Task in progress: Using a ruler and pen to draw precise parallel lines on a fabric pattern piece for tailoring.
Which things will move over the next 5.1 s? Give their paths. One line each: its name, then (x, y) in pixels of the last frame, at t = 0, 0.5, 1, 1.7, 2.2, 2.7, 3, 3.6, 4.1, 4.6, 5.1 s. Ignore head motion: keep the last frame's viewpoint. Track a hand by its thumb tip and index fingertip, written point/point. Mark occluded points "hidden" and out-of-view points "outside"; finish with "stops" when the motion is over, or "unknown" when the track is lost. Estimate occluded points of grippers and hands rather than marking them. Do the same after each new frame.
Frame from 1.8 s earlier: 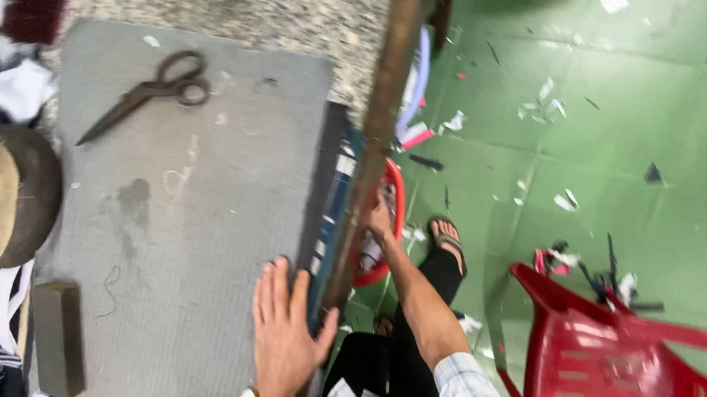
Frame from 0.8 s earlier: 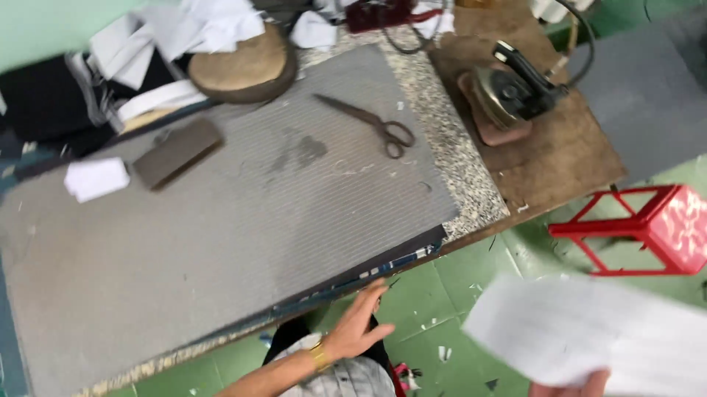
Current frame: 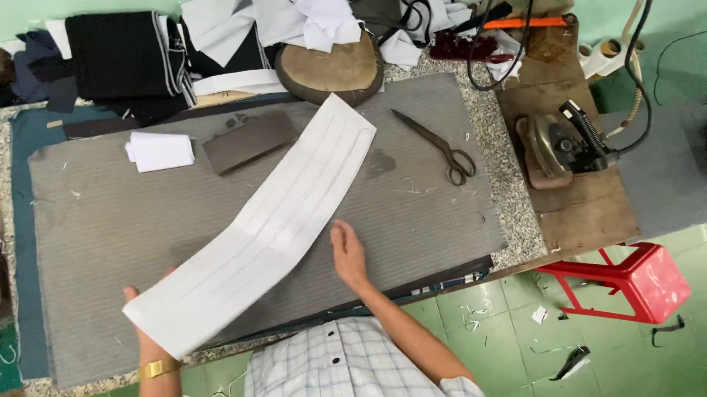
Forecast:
long white fabric pattern piece: (263, 229) (288, 225) (289, 244) (313, 222) (313, 222) (310, 221) (314, 226) (299, 235) (268, 235) (266, 232) (274, 233)
dark rectangular weight block: (250, 142) (250, 142) (250, 142) (253, 130) (247, 126) stops
left hand: (132, 284)/(180, 269) (220, 291)/(207, 286) (204, 247)/(205, 244) (248, 154)/(232, 127) (188, 160)/(181, 139) (211, 235)/(182, 230) (243, 284)/(212, 288) (291, 251)/(262, 246) (250, 238)/(221, 229) (249, 236)/(220, 227) (287, 254)/(263, 239)
right hand: (338, 227)/(340, 220) (436, 204)/(442, 190) (450, 154)/(458, 141) (470, 192)/(478, 181) (483, 239)/(490, 230) (454, 215)/(458, 204) (441, 192)/(446, 186) (405, 234)/(417, 241) (401, 222)/(412, 212) (327, 258)/(323, 230) (391, 212)/(406, 190)

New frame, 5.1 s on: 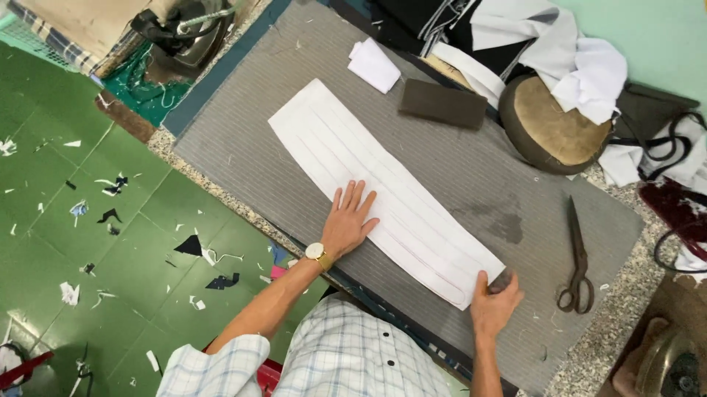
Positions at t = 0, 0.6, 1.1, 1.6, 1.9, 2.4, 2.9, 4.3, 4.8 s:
long white fabric pattern piece: (382, 196) (388, 205) (389, 219) stops
curved beige ruler: (447, 72) (447, 72) (447, 72) (447, 72) (447, 72) (447, 72) (473, 75) (382, 20) (364, 143)
left hand: (378, 220)/(374, 192) (401, 240)/(396, 212) (407, 242)/(401, 213) (405, 199)/(399, 189) (440, 98)/(434, 98) (453, 85)/(452, 87) (445, 81)/(452, 81) (346, 44)/(342, 53) (341, 161)/(343, 150)
right hand: (480, 272)/(507, 269) (506, 289)/(508, 288) (577, 273)/(584, 265) (522, 244)/(527, 235) (482, 245)/(496, 241) (480, 245)/(493, 243) (477, 245)/(489, 242) (506, 209)/(511, 206) outside

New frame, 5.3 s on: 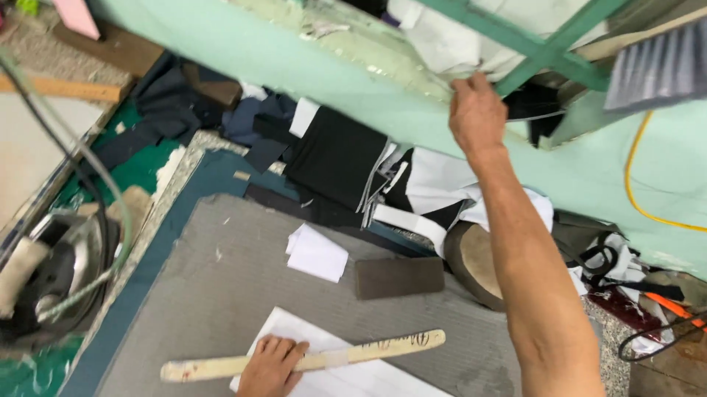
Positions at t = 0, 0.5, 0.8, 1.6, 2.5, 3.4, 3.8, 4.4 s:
curved beige ruler: (307, 361) (312, 387) outside outside outside outside outside outside
slim silver pen: (455, 75) (463, 316) outside outside outside outside stops
left hand: (300, 371)/(306, 345) (304, 364)/(310, 340) (309, 395)/(320, 376) outside/(292, 390) (229, 387)/(238, 368) (227, 381)/(234, 361) (211, 379)/(213, 353) outside/(172, 390)
right hand: (460, 100)/(455, 89) (466, 325)/(455, 309) outside outside outside outside stops

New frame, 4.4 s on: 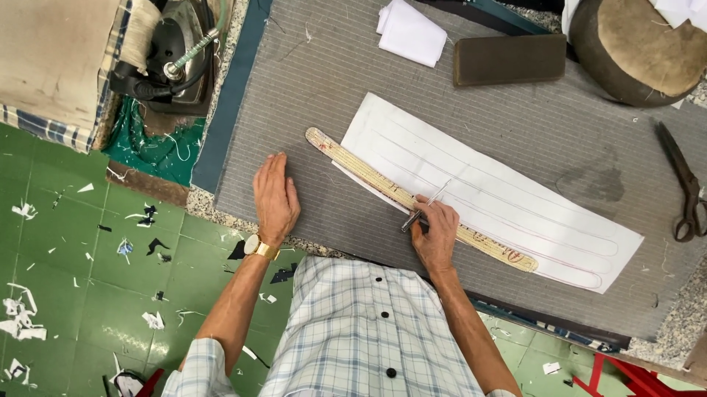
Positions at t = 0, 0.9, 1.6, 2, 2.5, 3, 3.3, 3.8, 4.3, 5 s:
slim silver pen: (426, 204) (424, 207) (425, 208) (429, 213) (441, 229) (445, 228) (440, 224) (451, 220) stops
left hand: (290, 179)/(287, 155) (356, 204)/(362, 180) (367, 205)/(369, 181) (367, 208)/(370, 183) (368, 213)/(371, 187) (368, 211)/(371, 184) stops
right hand: (412, 215)/(414, 207) (410, 217)/(412, 208) (412, 215)/(414, 206) (415, 222)/(418, 213) (429, 239)/(431, 226) (433, 237)/(433, 226) (432, 235)/(429, 223) (442, 229)/(441, 218) (438, 232)/(440, 220) (436, 227)/(440, 220)

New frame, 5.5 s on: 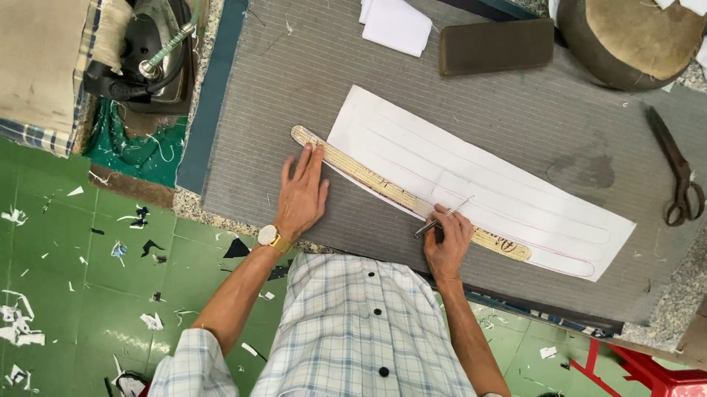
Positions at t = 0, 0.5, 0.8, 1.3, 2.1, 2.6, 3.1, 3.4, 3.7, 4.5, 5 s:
left hand: (326, 181)/(322, 149) (333, 181)/(336, 154) (334, 180)/(337, 153) (332, 183)/(329, 153) (338, 189)/(344, 167) (336, 186)/(338, 160) (346, 192)/(346, 166) (353, 191)/(348, 170) (359, 183)/(348, 168) (371, 178)/(339, 162) (372, 177)/(340, 161)

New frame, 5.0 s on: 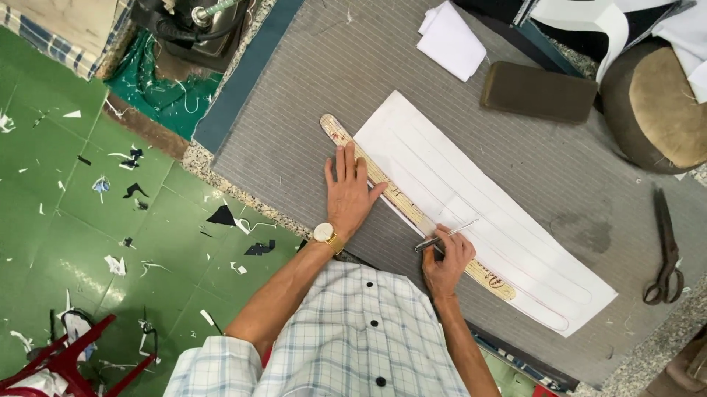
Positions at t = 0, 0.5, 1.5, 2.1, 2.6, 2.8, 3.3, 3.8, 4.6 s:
slim silver pen: (446, 234) (450, 196) (382, 144) (415, 178) (403, 168) (456, 207) (401, 238) (360, 199) (351, 195)
left hand: (388, 184)/(362, 160) (387, 185)/(365, 166) (389, 183)/(364, 159) (388, 185)/(365, 164) (388, 185)/(364, 162) (386, 184)/(365, 163) (365, 179)/(359, 177) (408, 180)/(388, 162) (414, 187)/(387, 163)
right hand: (426, 238)/(434, 232) (443, 201)/(440, 193) (375, 147)/(372, 139) (401, 175)/(401, 174) (390, 168)/(388, 167) (446, 206)/(440, 201) (398, 239)/(395, 230) (354, 205)/(352, 191) (346, 189)/(341, 176)

